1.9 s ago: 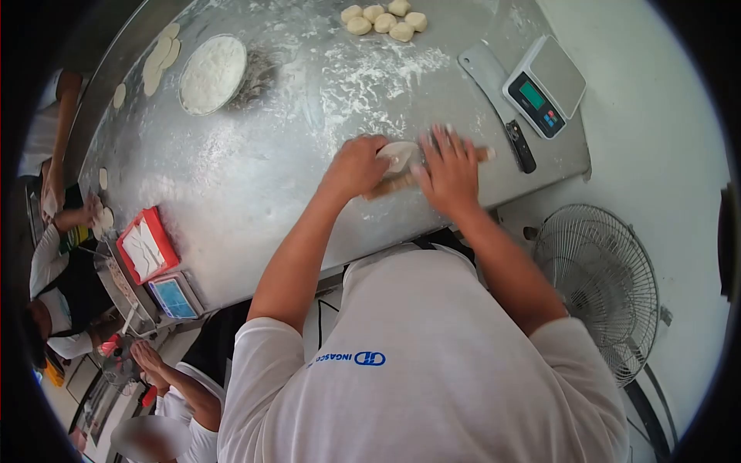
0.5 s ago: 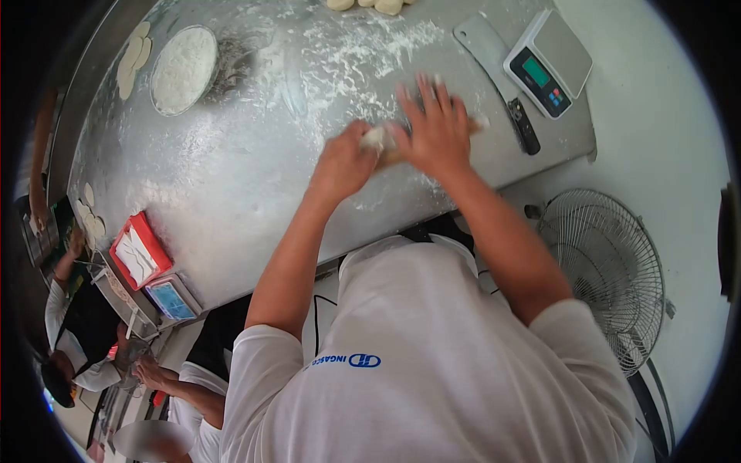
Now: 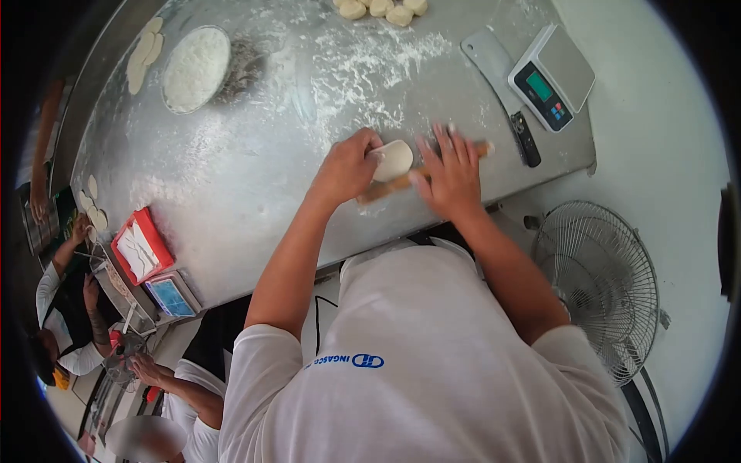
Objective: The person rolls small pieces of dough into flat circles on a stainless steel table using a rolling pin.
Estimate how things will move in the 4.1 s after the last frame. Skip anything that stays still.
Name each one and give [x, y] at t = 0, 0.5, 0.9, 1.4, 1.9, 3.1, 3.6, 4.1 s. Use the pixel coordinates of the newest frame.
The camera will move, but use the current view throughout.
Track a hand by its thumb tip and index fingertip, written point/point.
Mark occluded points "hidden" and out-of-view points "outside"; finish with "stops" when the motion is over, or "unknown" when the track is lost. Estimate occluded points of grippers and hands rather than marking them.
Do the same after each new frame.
wooden rolling pin: [425, 172] [425, 185] [416, 149] [412, 134] [409, 134] [430, 166] stops
flat dough circle: [391, 160] [387, 153] [379, 134] [372, 139] [364, 137] [120, 111] stops
small dough piece: outside outside outside hidden hidden outside [360, 74] [253, 48]
small dough piece: [352, 9] [352, 9] [352, 9] hidden hidden [355, 9] [360, 49] [328, 31]
left hand: [377, 155]/[377, 146] [379, 154]/[376, 146] [372, 146]/[371, 127] [361, 135]/[358, 121] [354, 149]/[353, 134] [358, 7]/outside [360, 79]/[371, 61] [255, 55]/[254, 33]
right hand: [415, 170]/[423, 136] [417, 189]/[425, 154] [397, 127]/[405, 92] [379, 94]/[388, 60] [379, 113]/[385, 74] [431, 163]/[438, 139] stops

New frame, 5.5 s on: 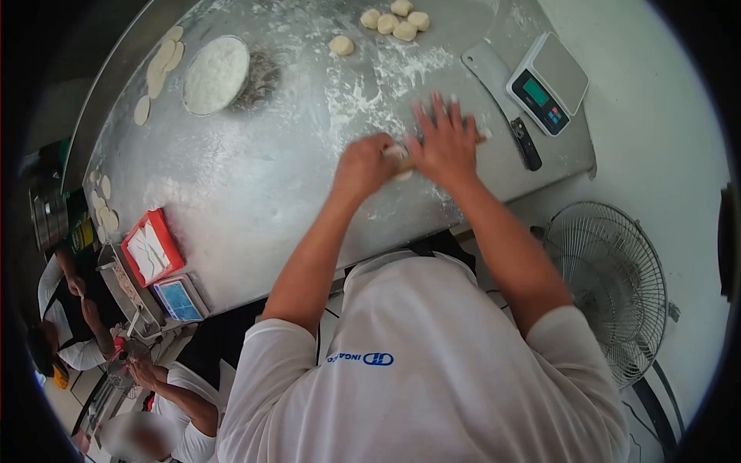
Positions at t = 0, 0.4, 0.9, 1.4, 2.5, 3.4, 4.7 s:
wooden rolling pin: [431, 156] [429, 182] [425, 171] [426, 156] [425, 152] [430, 155] [423, 140]
small dough piece: [398, 161] [396, 164] [394, 160] [391, 151] [388, 148] [390, 153] [386, 155]
left hand: [394, 157]/[390, 146] [394, 157]/[386, 148] [389, 154]/[378, 147] [386, 147]/[379, 138] [379, 145]/[377, 132] [377, 164]/[376, 148] [378, 142]/[377, 130]
right hand: [410, 136]/[422, 103] [422, 180]/[426, 145] [414, 168]/[421, 134] [405, 140]/[416, 104] [399, 133]/[409, 99] [402, 135]/[412, 101] [391, 107]/[404, 75]

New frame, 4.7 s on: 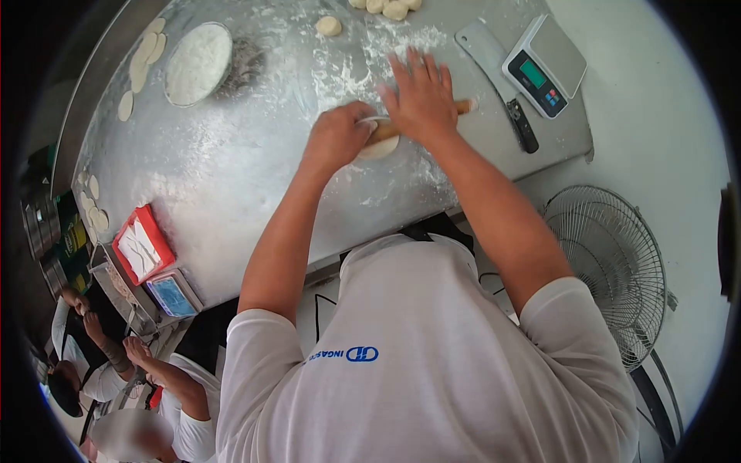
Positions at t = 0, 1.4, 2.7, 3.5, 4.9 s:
wooden rolling pin: [416, 122] [431, 168] [436, 163] [435, 167] [431, 128]
small dough piece: [377, 138] [347, 146] [100, 183] stops
small dough piece: [328, 25] [328, 25] [394, 52] [344, 85] [386, 125]
left hand: [369, 124]/[367, 112] [333, 150]/[342, 144] [399, 48]/[385, 43] [339, 89]/[334, 76] [385, 128]/[376, 122]
right hand: [382, 88]/[395, 55] [429, 162]/[430, 139] [434, 156]/[437, 136] [425, 177]/[433, 148] [399, 102]/[412, 68]

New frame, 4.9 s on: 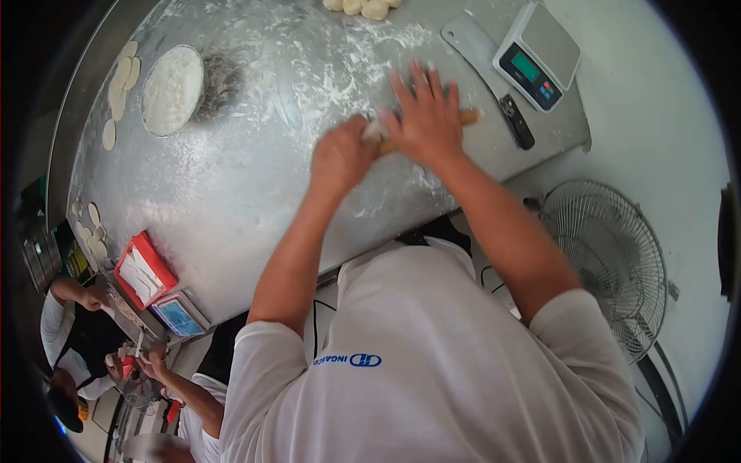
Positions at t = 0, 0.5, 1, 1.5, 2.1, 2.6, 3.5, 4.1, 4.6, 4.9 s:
wooden rolling pin: [421, 134] [426, 154] [427, 172] [425, 180] [422, 178] [422, 181] [409, 121] [409, 122] [408, 123] [420, 181]
small dough piece: [374, 134] [382, 152] [387, 158] [382, 155] [381, 163] [375, 157] [370, 135] [367, 136] [361, 134] [363, 149]
left hand: [374, 138]/[364, 132] [376, 152]/[370, 143] [376, 162]/[370, 151] [377, 155]/[369, 149] [370, 163]/[367, 155] [366, 156]/[358, 148] [359, 137]/[354, 119] [361, 139]/[353, 120] [352, 144]/[342, 130] [347, 151]/[340, 140]
right hand: [386, 110]/[397, 72] [399, 139]/[410, 102] [411, 172]/[418, 135] [411, 175]/[418, 138] [408, 180]/[412, 144] [407, 176]/[409, 141] [364, 89]/[373, 53] [355, 85]/[362, 51] [362, 97]/[368, 62] [406, 185]/[405, 150]

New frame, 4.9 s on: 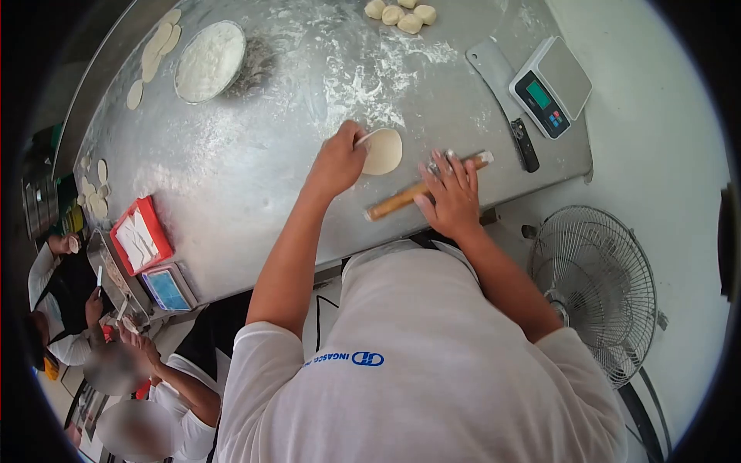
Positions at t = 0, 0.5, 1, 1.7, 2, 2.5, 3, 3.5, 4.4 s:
wooden rolling pin: [430, 186] [422, 166] [451, 166] [454, 166] [457, 166] [455, 167] [455, 166] [437, 179] [434, 135]
small dough piece: [380, 150] [387, 149] [110, 119] [103, 139] stops
small dough piece: [374, 9] [374, 9] [374, 9] [382, 13] [336, 64] [209, 65] [229, 60] [398, 165] [395, 146]
small dough ball: [393, 15] [393, 15] [393, 15] [396, 18] [356, 51] [341, 56] stops
small dough ball: [410, 23] [410, 23] [410, 23] [410, 23] [378, 40] [364, 48] stops
small dough ball: [425, 14] [425, 14] [425, 14] [425, 14] [394, 25] [371, 29] stops
left hand: [366, 147]/[361, 137] [374, 160]/[368, 142] [139, 155]/[141, 139] [395, 16]/[391, 5] [339, 64]/[338, 55] [217, 61]/[210, 61] [234, 61]/[227, 58] [399, 166]/[397, 153] [392, 133]/[384, 122]
right hand: [416, 189]/[420, 155] [413, 158]/[415, 130] [451, 159]/[454, 140] [451, 158]/[457, 140] [452, 158]/[457, 140] [453, 158]/[459, 140] [452, 158]/[457, 142] [420, 181]/[431, 151] [404, 100]/[419, 69]

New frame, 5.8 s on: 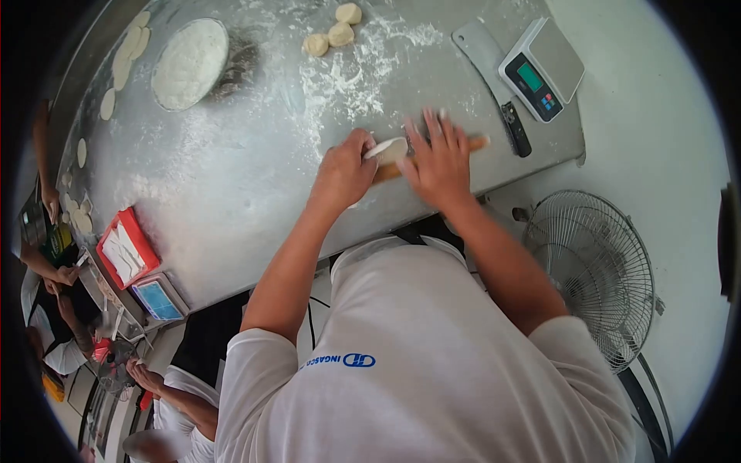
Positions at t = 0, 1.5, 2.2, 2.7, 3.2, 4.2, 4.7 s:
wooden rolling pin: [425, 160] [416, 160] [421, 182] [418, 169] [409, 148] [406, 118] [428, 160]
small dough piece: [387, 150] [380, 143] [374, 147] [371, 142] [369, 139] [362, 129] [134, 152]
left hand: [374, 152]/[367, 142] [369, 140]/[364, 127] [367, 156]/[359, 142] [369, 139]/[359, 128] [361, 141]/[356, 125] [353, 130]/[341, 109] [162, 169]/[160, 146]
right hand: [401, 159]/[412, 123] [399, 150]/[410, 115] [410, 191]/[419, 156] [404, 172]/[414, 136] [388, 126]/[399, 89] [364, 82]/[376, 45] [427, 152]/[433, 128]

